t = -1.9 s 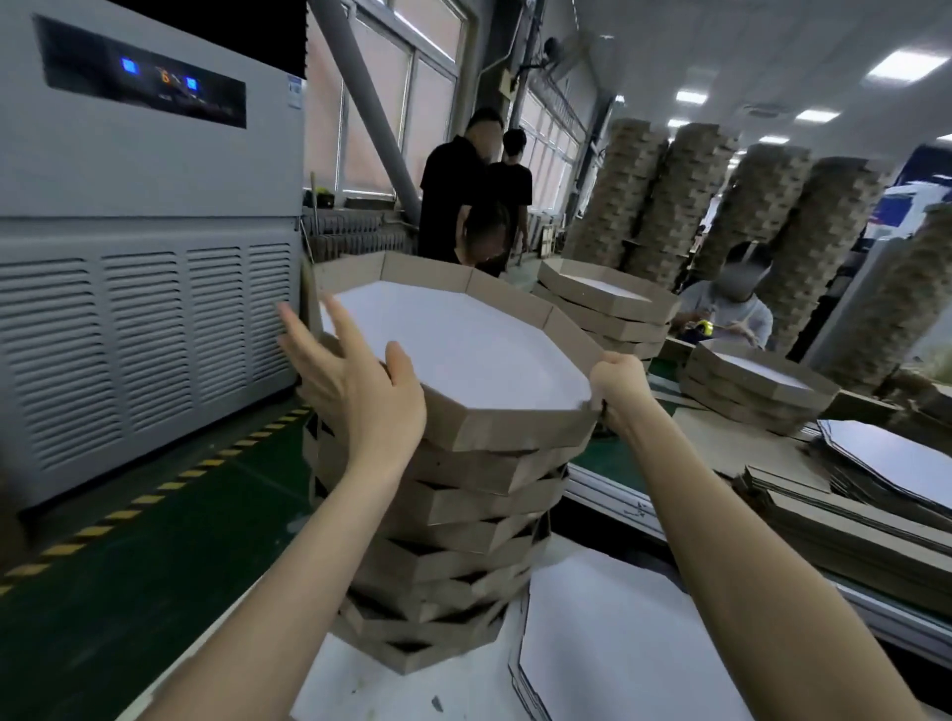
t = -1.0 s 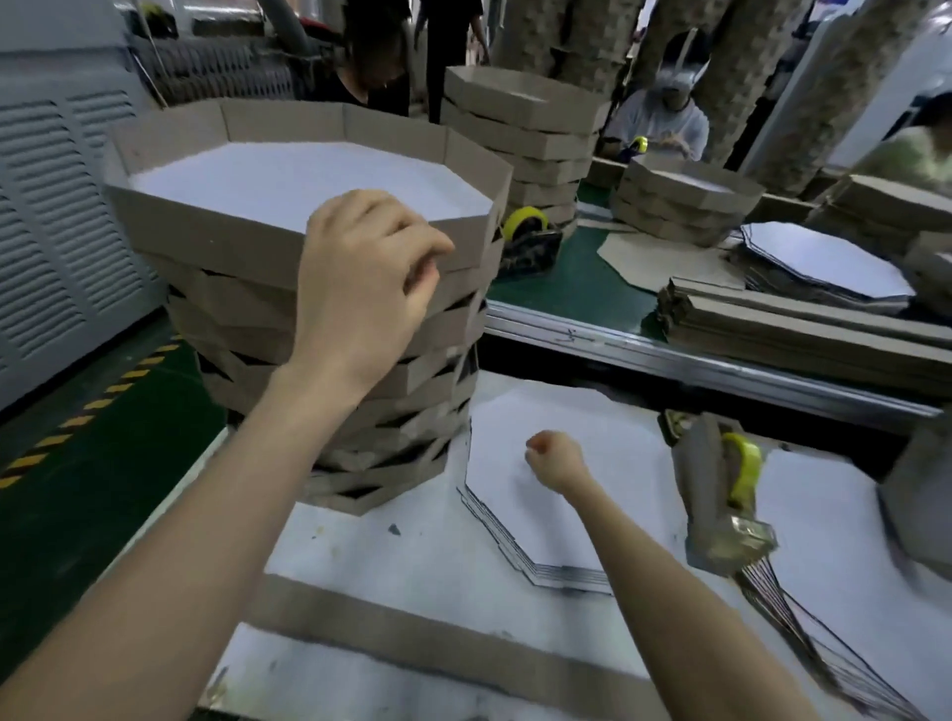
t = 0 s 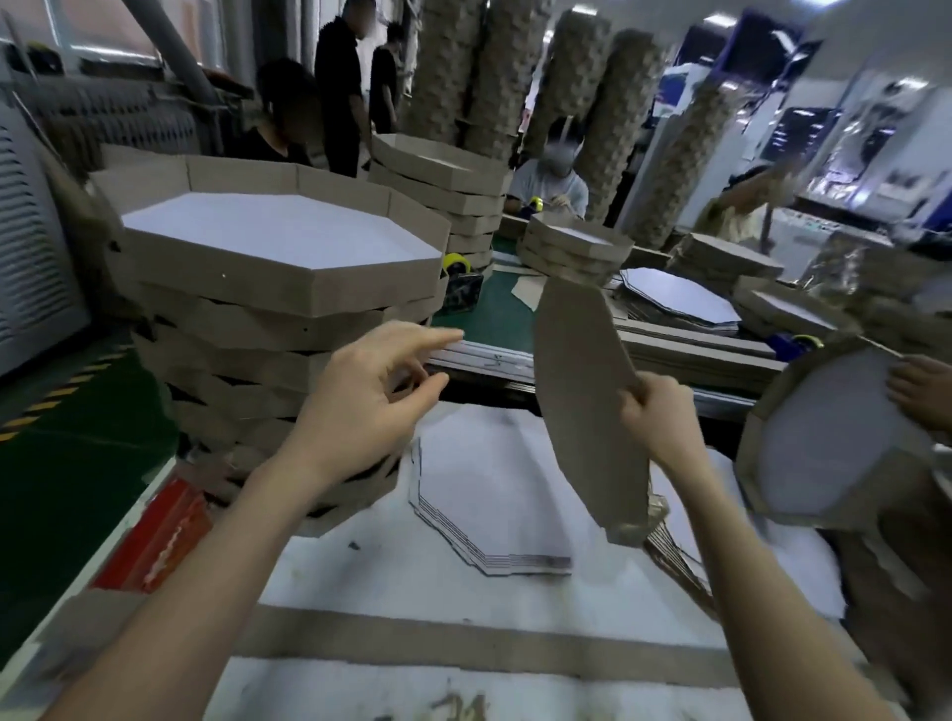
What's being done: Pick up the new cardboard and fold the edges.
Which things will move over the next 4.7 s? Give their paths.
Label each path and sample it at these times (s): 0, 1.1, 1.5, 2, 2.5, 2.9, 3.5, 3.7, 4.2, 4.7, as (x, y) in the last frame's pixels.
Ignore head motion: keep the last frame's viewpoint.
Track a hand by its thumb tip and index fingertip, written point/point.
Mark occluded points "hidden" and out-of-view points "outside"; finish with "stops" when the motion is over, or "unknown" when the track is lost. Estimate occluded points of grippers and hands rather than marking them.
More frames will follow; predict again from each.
octagonal cardboard sheet: (592, 404) outside (552, 686) (573, 641) (607, 700) (595, 690) (562, 640) (597, 630) (618, 645) (645, 690)
long creased cardboard strip: (506, 648) (506, 648) (502, 660) (493, 659) (601, 508) (723, 466) (676, 519) (695, 531) (691, 515) (727, 573)
left hand: (445, 377)/(465, 331) (377, 695)/(422, 690) (416, 644)/(451, 626) (430, 625)/(463, 609) (515, 605)/(549, 452) (557, 563)/(555, 403) (524, 518)/(531, 412) (544, 521)/(564, 425) (474, 558)/(493, 418) (525, 585)/(470, 417)
right hand: (629, 398)/(621, 404) (448, 529)/(457, 552) (412, 636)/(428, 607) (404, 638)/(419, 611) (502, 450)/(528, 482) (683, 415)/(710, 465) (671, 497)/(688, 530) (585, 425)/(566, 443) (561, 438)/(553, 454) (583, 489)/(576, 501)

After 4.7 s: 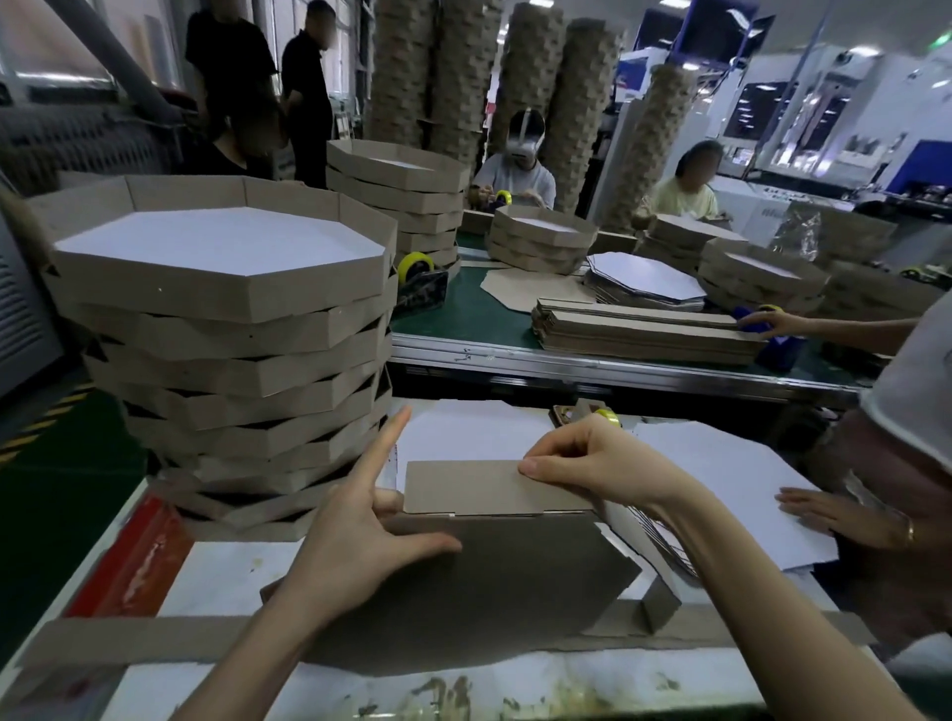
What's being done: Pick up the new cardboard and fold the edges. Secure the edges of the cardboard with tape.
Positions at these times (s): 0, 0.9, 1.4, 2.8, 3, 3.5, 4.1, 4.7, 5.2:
octagonal cardboard sheet: (454, 587) (455, 591) (455, 593) (474, 582) (475, 571) (513, 533) (524, 515) (523, 516) (517, 518)
long creased cardboard strip: (592, 505) (590, 512) (595, 524) (624, 522) (636, 513) (642, 455) (652, 435) (646, 432) (643, 431)
left hand: (462, 551)/(404, 402) (462, 560)/(424, 416) (459, 564)/(434, 423) (503, 513)/(510, 480) (499, 502)/(504, 469) (523, 466)/(529, 445) (540, 454)/(546, 436) (541, 454)/(548, 437) (532, 455)/(540, 437)
right hand: (522, 460)/(516, 472) (513, 461)/(515, 471) (517, 467)/(510, 475) (544, 429)/(533, 450) (603, 425)/(596, 429) (611, 481)/(612, 484) (627, 455)/(624, 463) (618, 492)/(625, 502) (595, 476)/(598, 480)

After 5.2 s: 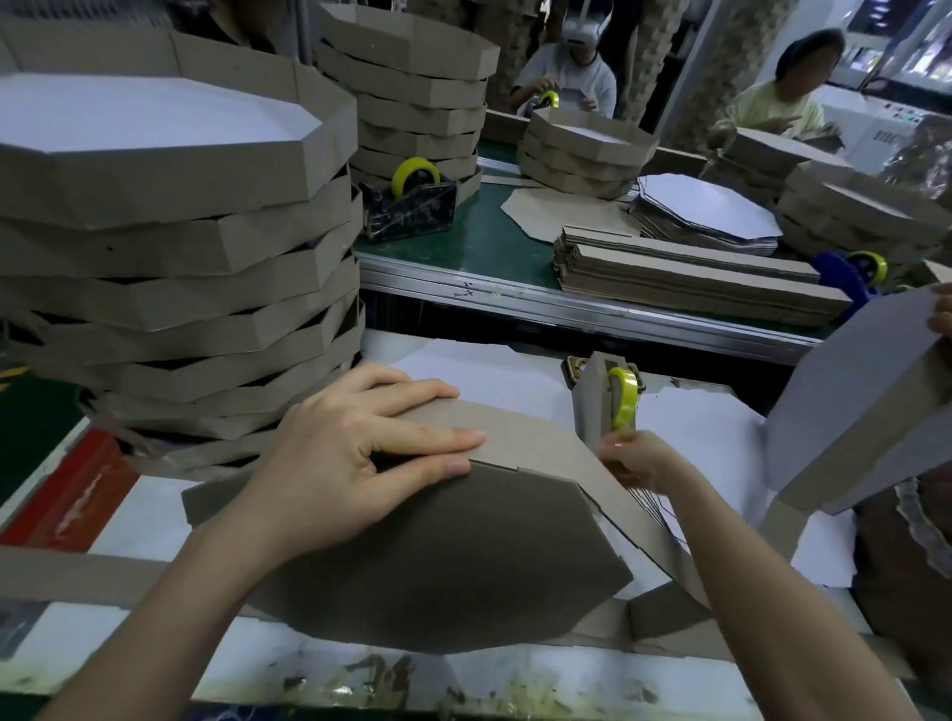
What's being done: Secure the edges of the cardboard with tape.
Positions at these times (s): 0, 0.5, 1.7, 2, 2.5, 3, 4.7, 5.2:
octagonal cardboard sheet: (424, 550) (342, 602) (295, 665) (308, 651) (338, 612) (345, 606) (338, 665) (401, 600)
long creased cardboard strip: (607, 491) (555, 535) (556, 622) (564, 604) (535, 513) (505, 504) (468, 535) (478, 474)
piece of clear tape: hidden (429, 343) (403, 524) (395, 526) hidden hidden hidden hidden
left hand: (463, 458)/(485, 429) (370, 480)/(417, 436) (370, 520)/(416, 476) (387, 512)/(412, 465) (391, 513)/(386, 437) (529, 562)/(523, 392) (372, 578)/(419, 507) (412, 500)/(447, 450)
right hand: (594, 453)/(598, 458) (445, 342)/(435, 316) (411, 544)/(390, 554) (416, 552)/(372, 555) (534, 439)/(523, 400) (517, 456)/(485, 448) (569, 390)/(549, 404) unknown

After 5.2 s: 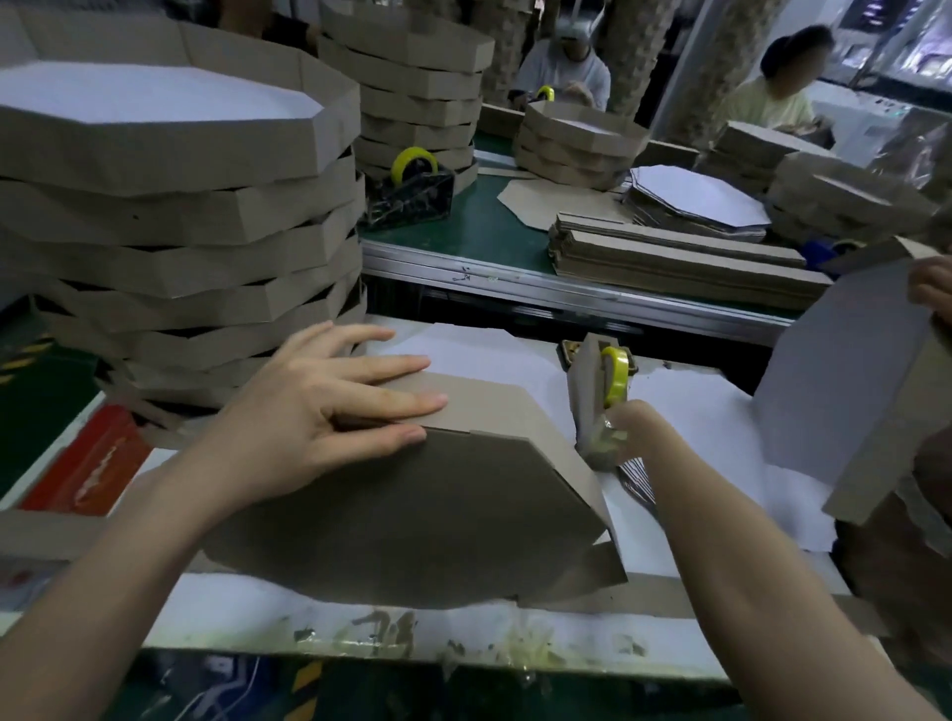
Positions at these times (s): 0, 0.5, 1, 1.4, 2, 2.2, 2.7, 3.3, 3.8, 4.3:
octagonal cardboard sheet: (409, 513) (416, 484) (425, 481) (417, 480) (353, 523) (355, 535) (330, 557) (325, 564) (341, 539) (356, 525)
long creased cardboard strip: (476, 407) (489, 392) (498, 389) (491, 387) (448, 403) (441, 408) (424, 423) (438, 426) (452, 409) (461, 400)
piece of clear tape: hidden hidden (624, 434) (623, 455) (518, 315) (460, 305) (402, 449) (395, 448) hidden hidden
left hand: (418, 426)/(448, 390) (442, 409)/(465, 378) (452, 406)/(472, 377) (442, 407)/(467, 376) (387, 423)/(432, 383) (387, 421)/(411, 354) (369, 451)/(408, 378) (359, 447)/(434, 407) (423, 440)/(425, 398) (441, 480)/(441, 334)

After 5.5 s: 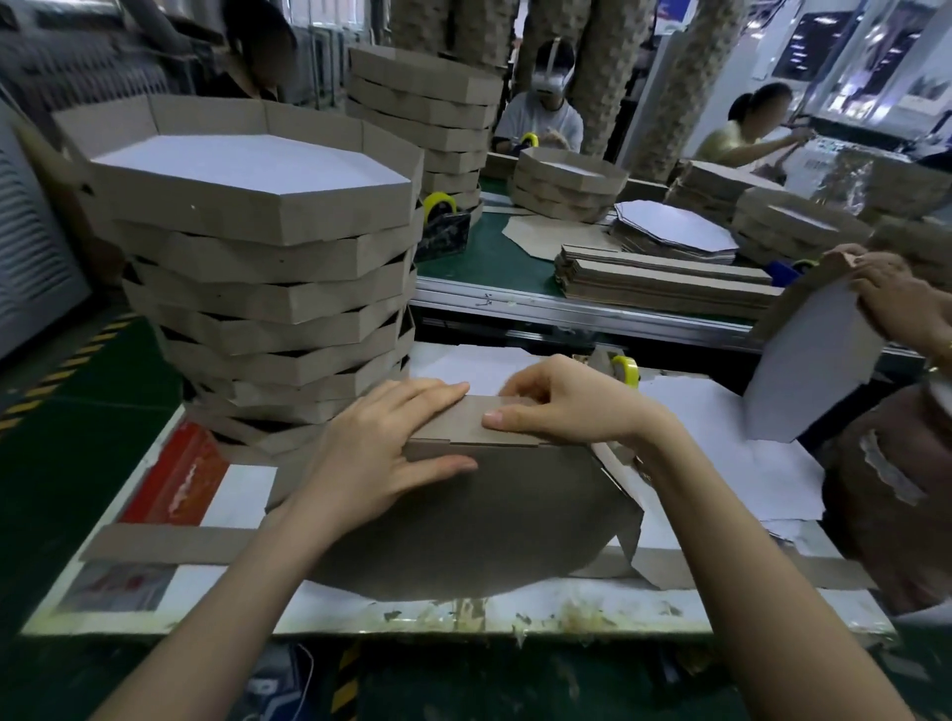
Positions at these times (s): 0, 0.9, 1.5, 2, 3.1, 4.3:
octagonal cardboard sheet: (454, 516) (468, 519) (503, 487) (533, 449) (529, 452) (447, 515)
long creased cardboard strip: (454, 424) (451, 420) (408, 407) (439, 373) (431, 378) (321, 440)
piece of clear tape: hidden hidden hidden hidden (643, 436) (495, 415)
left hand: (473, 456)/(463, 382) (481, 451)/(491, 406) (541, 407)/(552, 388) (563, 372)/(565, 362) (562, 371)/(564, 361) (461, 429)/(476, 338)
right hand: (482, 411)/(490, 415) (493, 415)/(494, 425) (630, 411)/(624, 415) (627, 419)/(626, 420) (642, 446)/(639, 450) (512, 429)/(511, 430)

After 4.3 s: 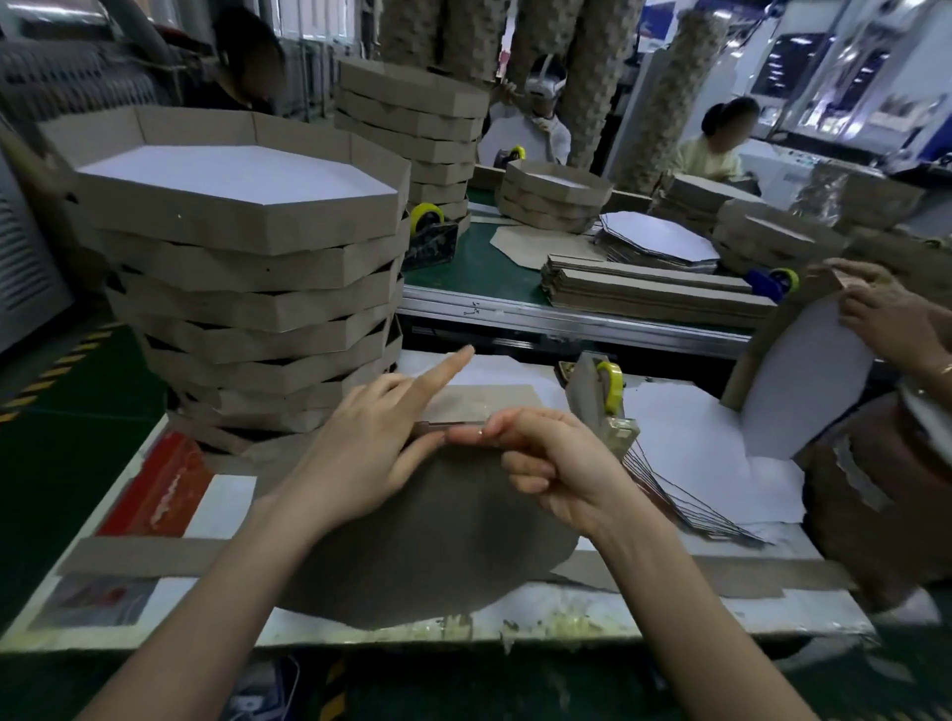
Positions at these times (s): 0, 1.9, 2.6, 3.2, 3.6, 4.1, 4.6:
octagonal cardboard sheet: (431, 520) (484, 481) (480, 471) (456, 493) (506, 497) (451, 521) (440, 513)
long creased cardboard strip: (305, 446) (360, 415) (361, 414) (336, 419) (435, 415) (385, 453) (308, 459)
piece of clear tape: hidden hidden (631, 438) (594, 395) (540, 331) (485, 351) (489, 331)
left hand: (446, 434)/(459, 345) (531, 413)/(493, 373) (528, 403)/(488, 368) (546, 444)/(496, 389) (497, 455)/(447, 385) (452, 479)/(430, 387) (460, 451)/(471, 427)
right hand: (496, 434)/(494, 435) (617, 423)/(623, 425) (624, 448)/(622, 457) (527, 406)/(498, 400) (562, 393)/(536, 341) (493, 427)/(477, 356) (499, 362)/(488, 336)

